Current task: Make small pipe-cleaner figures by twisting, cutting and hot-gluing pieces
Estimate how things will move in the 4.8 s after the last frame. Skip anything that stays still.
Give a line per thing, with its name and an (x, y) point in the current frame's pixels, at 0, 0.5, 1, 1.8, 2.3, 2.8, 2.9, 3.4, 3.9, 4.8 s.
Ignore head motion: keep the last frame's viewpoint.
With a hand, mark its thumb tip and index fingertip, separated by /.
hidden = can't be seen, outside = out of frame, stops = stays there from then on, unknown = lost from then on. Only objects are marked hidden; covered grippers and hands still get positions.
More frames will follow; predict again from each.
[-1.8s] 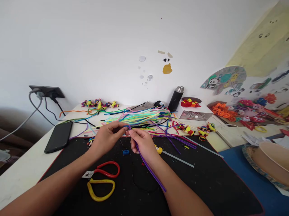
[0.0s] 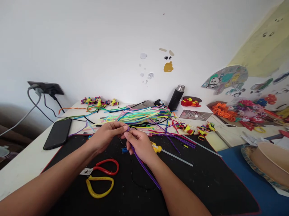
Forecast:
purple pipe cleaners with blue tip: (138, 158) (138, 159) (130, 153) (88, 151) (88, 154) (90, 148) (91, 148) (104, 144) (107, 148) (109, 145)
left hand: (131, 127)/(126, 134) (131, 127)/(127, 134) (126, 122)/(125, 125) (125, 129)/(130, 123) (124, 139)/(129, 130) (124, 137)/(121, 139) (124, 136)/(121, 138) (127, 136)/(126, 133) (124, 136)/(129, 133) (127, 130)/(131, 130)
right hand: (124, 130)/(120, 138) (123, 132)/(120, 140) (121, 133)/(120, 139) (124, 131)/(123, 136) (127, 129)/(128, 134) (127, 129)/(130, 135) (127, 130)/(130, 135) (128, 129)/(134, 137) (125, 131)/(129, 137) (131, 127)/(133, 135)

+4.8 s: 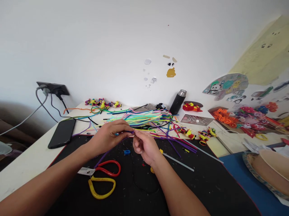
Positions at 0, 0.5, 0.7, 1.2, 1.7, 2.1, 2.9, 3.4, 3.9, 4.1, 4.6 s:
purple pipe cleaners with blue tip: (113, 146) (129, 162) (124, 163) (125, 164) (134, 159) (133, 158) (134, 150) (134, 152) (136, 153) stops
left hand: (131, 132)/(135, 133) (132, 129)/(131, 129) (133, 131)/(132, 133) (132, 131)/(133, 133) (133, 128)/(131, 132) (132, 128)/(129, 133) (132, 129)/(125, 136) (130, 133)/(122, 139) (131, 133)/(121, 143) (131, 132)/(126, 139) (128, 139)/(133, 136)
right hand: (135, 129)/(136, 138) (129, 132)/(126, 139) (130, 131)/(128, 140) (128, 132)/(127, 142) (130, 131)/(129, 141) (130, 131)/(129, 140) (127, 132)/(130, 139) (127, 136)/(126, 131) (127, 136)/(126, 134) (129, 134)/(129, 134) (127, 135)/(128, 137)

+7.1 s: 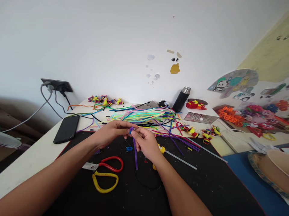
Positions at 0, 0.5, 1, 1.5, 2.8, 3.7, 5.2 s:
purple pipe cleaners with blue tip: (135, 146) (135, 146) (134, 152) (135, 152) (136, 146) (134, 146) (138, 152)
left hand: (134, 132)/(138, 128) (133, 135)/(139, 130) (133, 130)/(137, 128) (134, 129)/(136, 128) (135, 128)/(134, 128) (136, 129)/(135, 128) (133, 131)/(133, 131)

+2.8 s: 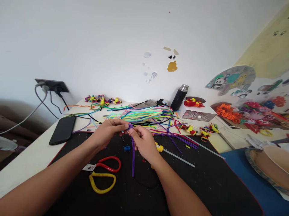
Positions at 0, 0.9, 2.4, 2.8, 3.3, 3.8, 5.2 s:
purple pipe cleaners with blue tip: (133, 146) (131, 145) (135, 151) (133, 149) (132, 144) (133, 143) (124, 142)
left hand: (131, 128)/(130, 127) (132, 129)/(132, 127) (129, 131)/(130, 131) (128, 128)/(128, 132) (131, 127)/(129, 135) (132, 127)/(129, 135) (129, 129)/(122, 138)

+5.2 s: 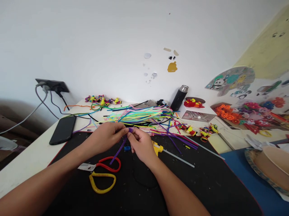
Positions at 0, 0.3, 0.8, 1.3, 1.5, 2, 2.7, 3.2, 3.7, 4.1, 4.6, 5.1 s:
purple pipe cleaners with blue tip: (124, 142) (125, 141) (127, 144) (126, 146) (125, 144) (126, 146) (128, 151) (130, 149) (127, 146) (129, 146) (130, 144) (130, 140)
left hand: (129, 129)/(122, 138) (129, 129)/(124, 138) (129, 130)/(127, 135) (128, 131)/(127, 135) (128, 130)/(127, 134) (130, 129)/(128, 135) (125, 132)/(130, 131) (126, 133)/(128, 136) (126, 131)/(127, 132) (126, 130)/(127, 131) stops
right hand: (127, 132)/(126, 138) (127, 133)/(128, 139) (126, 133)/(126, 139) (127, 134)/(130, 142) (126, 134)/(127, 140) (127, 131)/(129, 140) (129, 129)/(132, 138) (131, 127)/(131, 138) (129, 128)/(130, 137) stops

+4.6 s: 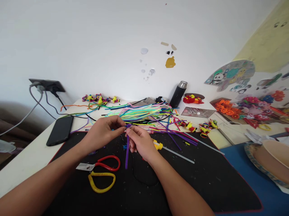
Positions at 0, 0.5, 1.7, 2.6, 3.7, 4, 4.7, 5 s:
purple pipe cleaners with blue tip: (128, 143) (128, 139) (127, 144) (129, 139) (126, 128) (127, 128) (128, 128) (129, 136)

